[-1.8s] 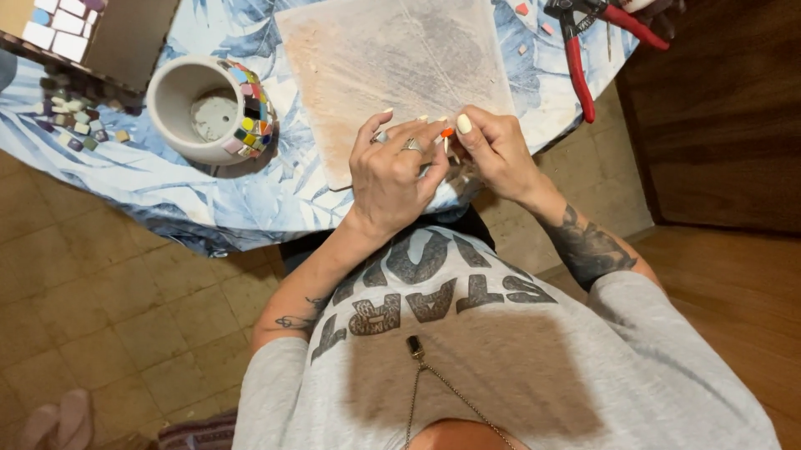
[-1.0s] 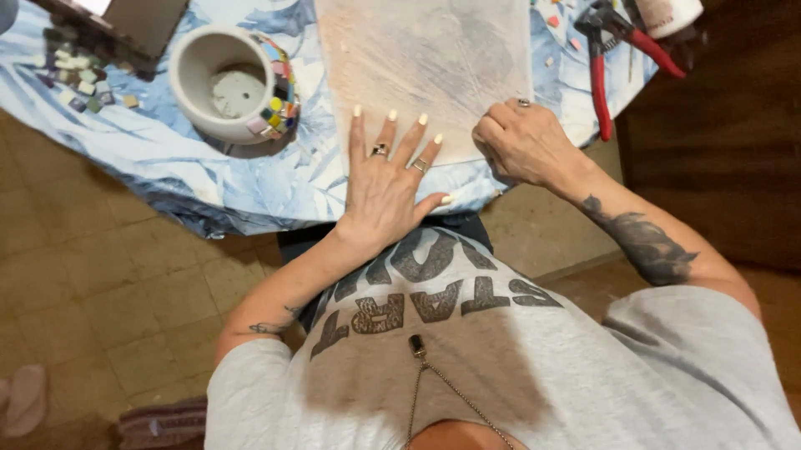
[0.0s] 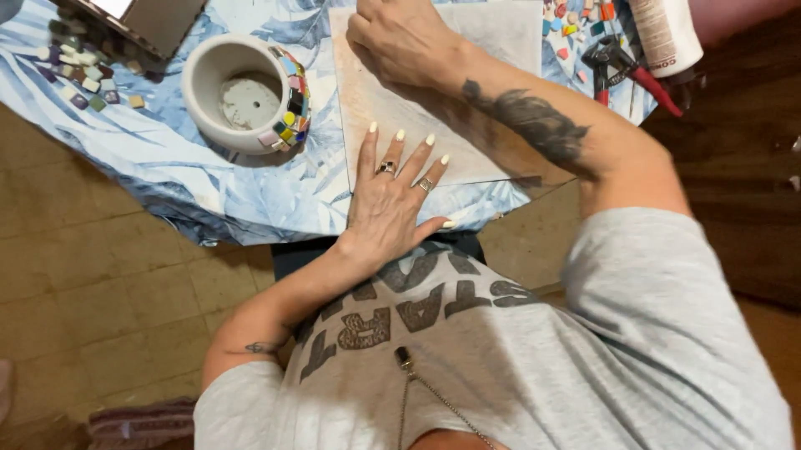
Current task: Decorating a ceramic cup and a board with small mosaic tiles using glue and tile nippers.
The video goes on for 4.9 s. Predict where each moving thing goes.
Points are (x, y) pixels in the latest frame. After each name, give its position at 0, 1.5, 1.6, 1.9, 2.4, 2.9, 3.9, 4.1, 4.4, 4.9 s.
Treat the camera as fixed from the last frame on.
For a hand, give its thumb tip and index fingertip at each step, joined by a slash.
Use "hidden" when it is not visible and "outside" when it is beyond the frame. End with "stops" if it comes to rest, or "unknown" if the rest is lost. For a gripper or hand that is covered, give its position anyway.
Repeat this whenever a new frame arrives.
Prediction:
small orange mosaic tile: hidden hidden hidden hidden hidden (483, 147) (474, 158) (472, 160) (471, 159) hidden
left hand: (449, 221)/(446, 156) (455, 202)/(455, 160) (444, 215)/(441, 170) (439, 217)/(440, 166) (464, 190)/(468, 148) (462, 169)/(483, 135) (464, 168)/(472, 158) (461, 169)/(469, 158) (460, 170)/(468, 160) (459, 176)/(457, 158)
right hand: (365, 42)/(383, 47) (482, 165)/(493, 168) (475, 155)/(484, 154) (356, 42)/(375, 43) (514, 159)/(516, 166) (490, 132)/(470, 150) (477, 131)/(475, 161) (473, 131)/(475, 162) (482, 130)/(476, 166) (470, 148)/(472, 169)

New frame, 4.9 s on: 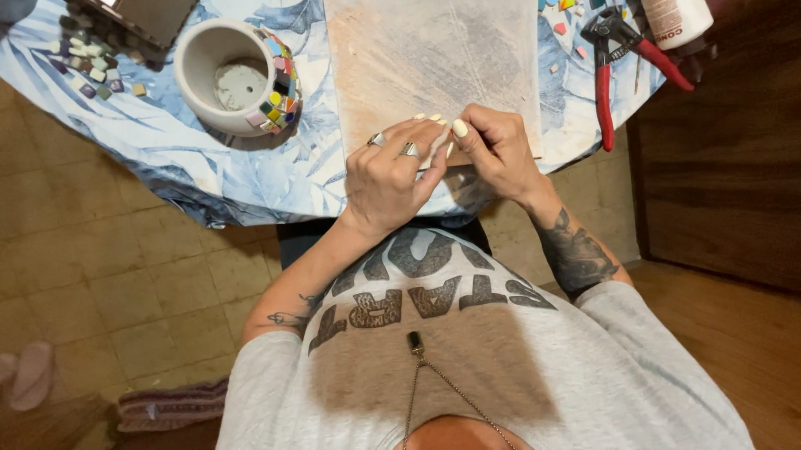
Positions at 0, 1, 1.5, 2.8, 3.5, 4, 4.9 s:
left hand: (446, 152)/(442, 133) (437, 191)/(431, 134) (438, 191)/(433, 134) (441, 143)/(449, 112) (427, 137)/(440, 114) (429, 143)/(441, 118) (417, 175)/(423, 133)
right hand: (456, 124)/(460, 146) (492, 122)/(505, 132) (400, 50)/(419, 56) (456, 121)/(447, 139) (456, 135)/(437, 140) (443, 126)/(438, 143) (468, 115)/(481, 116)

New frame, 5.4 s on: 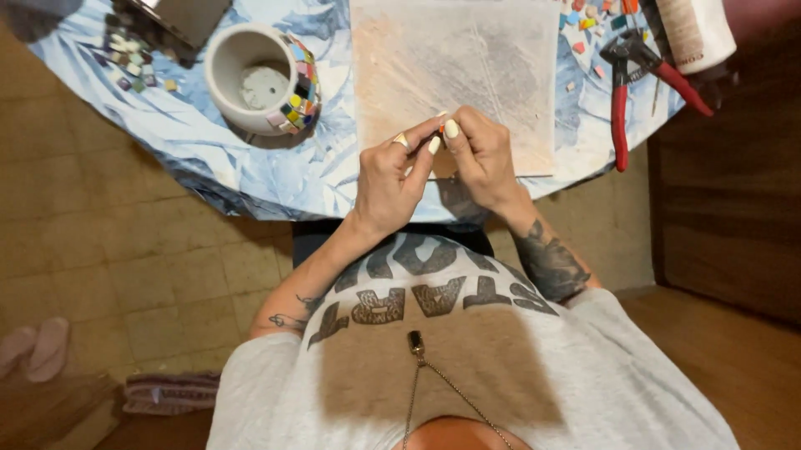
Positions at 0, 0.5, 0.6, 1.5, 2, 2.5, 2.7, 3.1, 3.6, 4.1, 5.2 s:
small orange mosaic tile: (442, 129) (441, 127) (442, 127) hidden hidden (504, 146) (500, 145) (501, 141) hidden hidden (497, 107)
white glue bottle: (695, 27) (695, 27) (695, 27) (716, 52) (728, 65) (722, 84) (714, 84) (712, 82) (692, 31) outside outside
left hand: (432, 146)/(443, 120) (427, 139)/(443, 116) (428, 140)/(443, 118) (487, 148)/(489, 147) (513, 151)/(501, 145) (504, 146)/(489, 143) (501, 144)/(488, 144) (503, 142)/(488, 142) (505, 156)/(490, 159) (476, 130)/(475, 144) (239, 162)/(228, 107)

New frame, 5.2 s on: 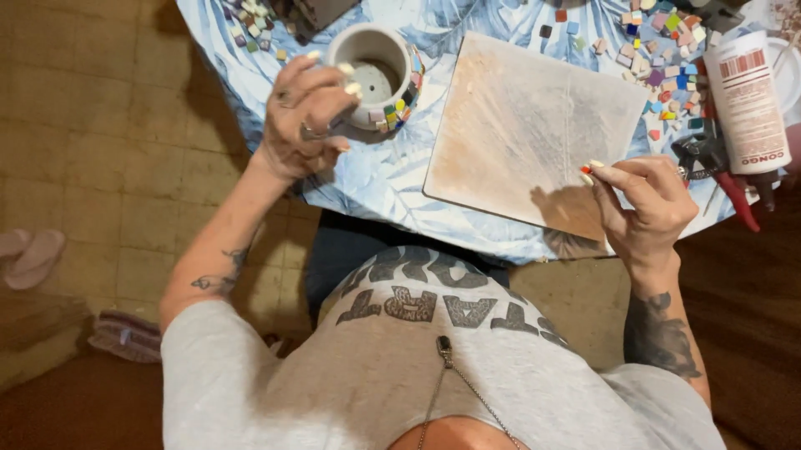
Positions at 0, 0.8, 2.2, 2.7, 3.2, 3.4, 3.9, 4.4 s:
small orange mosaic tile: (584, 169) (621, 106) (525, 85) (585, 83) (539, 86) (534, 83) (535, 89) (535, 93)
ceramic cup with colorful mosaic: (373, 77) (493, 73) (495, 83) (492, 91) (494, 96) (494, 97) (496, 103) (498, 106)
left hand: (345, 148)/(350, 97) outside outside outside outside/(482, 4) outside/(480, 6) outside/(485, 16) (456, 0)/(485, 20)
right hand: (592, 167)/(595, 162) (621, 107)/(629, 100) (523, 87)/(534, 89) (589, 87)/(589, 86) (546, 80)/(552, 76) (547, 76)/(547, 73) (538, 88)/(552, 75) (540, 99)/(554, 90)

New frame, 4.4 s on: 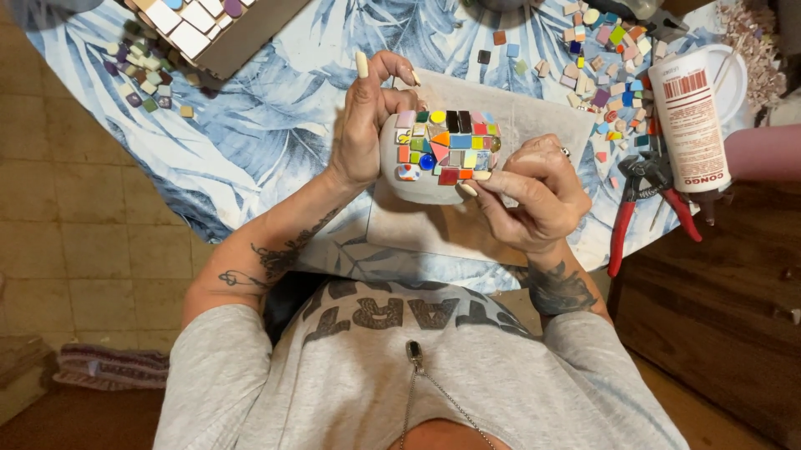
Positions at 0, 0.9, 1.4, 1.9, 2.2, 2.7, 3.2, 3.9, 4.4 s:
small orange mosaic tile: (466, 174) (465, 174) (464, 173) (467, 171) (467, 172) (466, 170) (447, 180) stops
right hand: (473, 178)/(485, 174) (471, 178)/(480, 175) (472, 178)/(480, 172) (478, 178)/(484, 166) (485, 173)/(480, 170) (469, 187)/(482, 175) (450, 210)/(451, 181) (450, 214)/(451, 179) (463, 240)/(467, 191)

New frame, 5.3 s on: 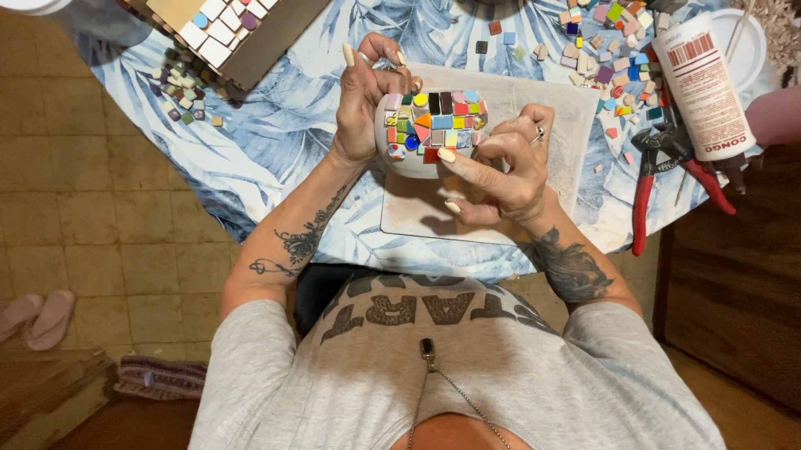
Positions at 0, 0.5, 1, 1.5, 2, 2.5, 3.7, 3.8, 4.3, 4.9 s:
ceramic cup with colorful mosaic: (429, 134) (429, 134) (422, 131) (410, 121) (416, 129) stops
left hand: (350, 61)/(395, 65) (347, 59)/(393, 66) (342, 58)/(387, 64) (319, 52)/(367, 58) (328, 65)/(378, 66) (335, 70)/(375, 66) (330, 67)/(377, 66) (328, 64)/(374, 63) (333, 67)/(373, 64) (323, 64)/(374, 65)
right hand: (455, 203)/(446, 154) (456, 200)/(446, 154) (510, 185)/(513, 131) (463, 183)/(470, 132) (444, 188)/(440, 144) (440, 185)/(438, 144) (434, 197)/(436, 153) (432, 195)/(435, 151) (441, 213)/(442, 166) (440, 225)/(436, 184)

